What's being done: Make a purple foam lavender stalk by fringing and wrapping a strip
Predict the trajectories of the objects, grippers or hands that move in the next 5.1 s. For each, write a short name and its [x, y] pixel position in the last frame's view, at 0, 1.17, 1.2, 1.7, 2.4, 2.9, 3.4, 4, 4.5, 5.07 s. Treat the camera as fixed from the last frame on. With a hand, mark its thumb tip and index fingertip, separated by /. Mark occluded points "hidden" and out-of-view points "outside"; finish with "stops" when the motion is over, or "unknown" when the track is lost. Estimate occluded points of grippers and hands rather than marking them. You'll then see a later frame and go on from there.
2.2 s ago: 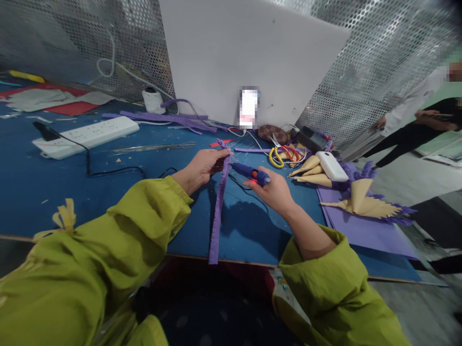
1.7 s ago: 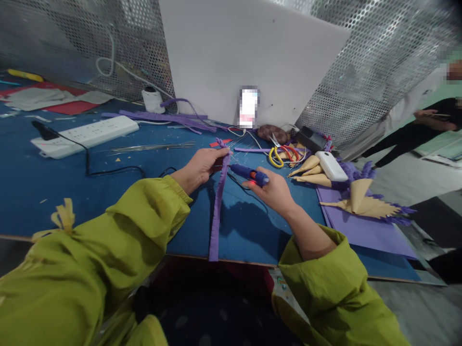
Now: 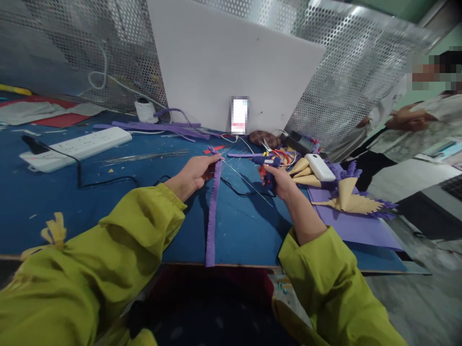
purple foam strip on wire stem: [218, 170] [251, 169] [251, 168] [253, 172] [259, 174] [258, 178] [256, 179] [253, 179] [253, 178] [255, 174]
blue hot glue gun: [267, 167] [263, 180] stops
left hand: [224, 155]/[221, 158] [263, 160]/[258, 164] [263, 161]/[258, 164] [266, 163]/[261, 167] [261, 173]/[261, 175] [260, 176]/[260, 179] [257, 176]/[257, 179] [260, 178]/[261, 179] [261, 177]/[262, 177] [264, 167]/[264, 169]
right hand: [261, 164]/[261, 168] [257, 148]/[247, 148] [257, 150]/[247, 147] [261, 154]/[248, 149] [265, 154]/[254, 152] [262, 162]/[260, 162] [249, 166]/[260, 162] [246, 163]/[264, 162] [244, 162]/[263, 162] [265, 159]/[256, 148]

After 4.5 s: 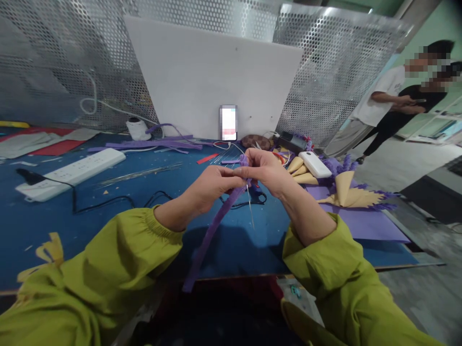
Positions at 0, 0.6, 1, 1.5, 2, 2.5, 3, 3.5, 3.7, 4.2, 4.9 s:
left hand: [249, 184]/[251, 184] [250, 175]/[251, 176] [252, 177]/[253, 178] [249, 180]/[251, 184] [249, 182]/[249, 186] [250, 182]/[251, 181] [249, 181]/[251, 183] [249, 180]/[251, 180] [247, 181]/[251, 181] [250, 175]/[250, 179] [248, 176]/[249, 181]
right hand: [231, 171]/[250, 169] [248, 168]/[241, 157] [247, 169]/[246, 163] [248, 167]/[246, 164] [240, 172]/[246, 168] [236, 171]/[247, 165] [234, 168]/[249, 164] [234, 168]/[248, 164] [232, 168]/[247, 165] [244, 167]/[240, 161] [247, 168]/[244, 164]

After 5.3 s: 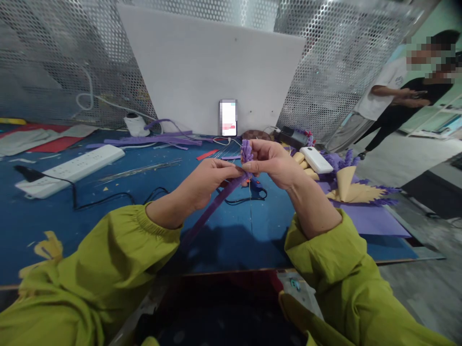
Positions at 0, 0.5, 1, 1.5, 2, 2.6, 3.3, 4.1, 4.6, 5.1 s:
purple foam strip on wire stem: [243, 177] [244, 169] [244, 167] [244, 167] [243, 168] [240, 171] [245, 172] [246, 171] [246, 167] [246, 164]
right hand: [240, 168]/[247, 162] [234, 165]/[251, 161] [232, 164]/[250, 161] [232, 163]/[250, 161] [232, 162]/[251, 160] [243, 156]/[236, 150] [246, 157]/[244, 153] [246, 158]/[242, 154] [238, 165]/[246, 162] [234, 163]/[247, 162]

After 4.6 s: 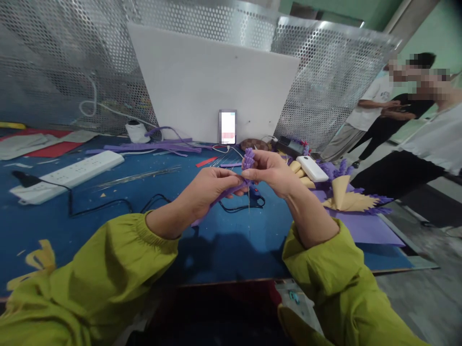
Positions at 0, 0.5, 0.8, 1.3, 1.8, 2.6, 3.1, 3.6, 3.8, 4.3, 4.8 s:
purple foam strip on wire stem: [246, 176] [246, 173] [244, 172] [243, 175] [244, 174] [242, 168] [241, 170] [225, 163] [219, 176] [217, 188] [228, 177]
left hand: [248, 180]/[248, 186] [247, 182]/[247, 183] [246, 183]/[246, 184] [248, 182]/[248, 181] [247, 185]/[248, 182] [250, 181]/[248, 179] [252, 183]/[248, 179] [236, 158]/[227, 161] [231, 169]/[223, 175] [226, 183]/[224, 184] [229, 184]/[229, 187]
right hand: [239, 174]/[246, 171] [235, 171]/[247, 170] [232, 171]/[249, 170] [241, 165]/[236, 163] [239, 168]/[239, 165] [236, 169]/[241, 166] [236, 172]/[238, 169] [227, 170]/[231, 179] [230, 190]/[230, 195] [228, 198]/[228, 201] [238, 188]/[236, 190]

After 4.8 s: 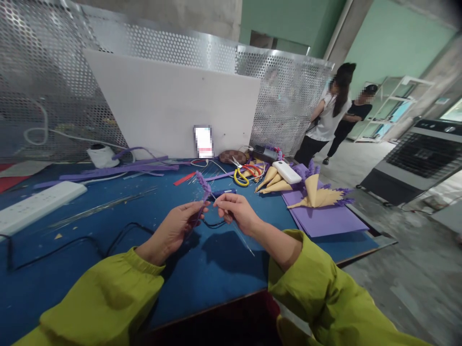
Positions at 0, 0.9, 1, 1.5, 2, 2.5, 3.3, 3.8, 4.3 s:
purple foam strip on wire stem: [206, 194] [208, 198] [208, 199] [206, 203] stops
left hand: [207, 201]/[209, 204] [195, 199]/[189, 210] [193, 199]/[185, 213] [186, 189]/[180, 212] [185, 192]/[185, 204] [193, 198]/[194, 200] [198, 201]/[196, 203] [198, 200]/[196, 202] [195, 201]/[192, 207]

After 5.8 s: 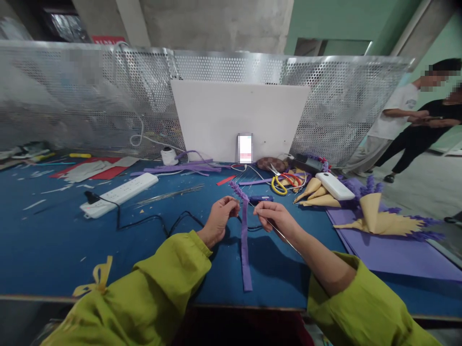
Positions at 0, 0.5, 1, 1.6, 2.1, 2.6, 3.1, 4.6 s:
purple foam strip on wire stem: hidden [245, 206] [246, 204] [247, 204] [244, 206] [239, 212] [239, 211] [232, 204]
left hand: [241, 204]/[236, 207] [243, 203]/[239, 206] [239, 199]/[234, 209] [241, 200]/[236, 195] [246, 197]/[248, 202] [246, 200]/[246, 205] [243, 199]/[243, 203] [237, 191]/[238, 194]

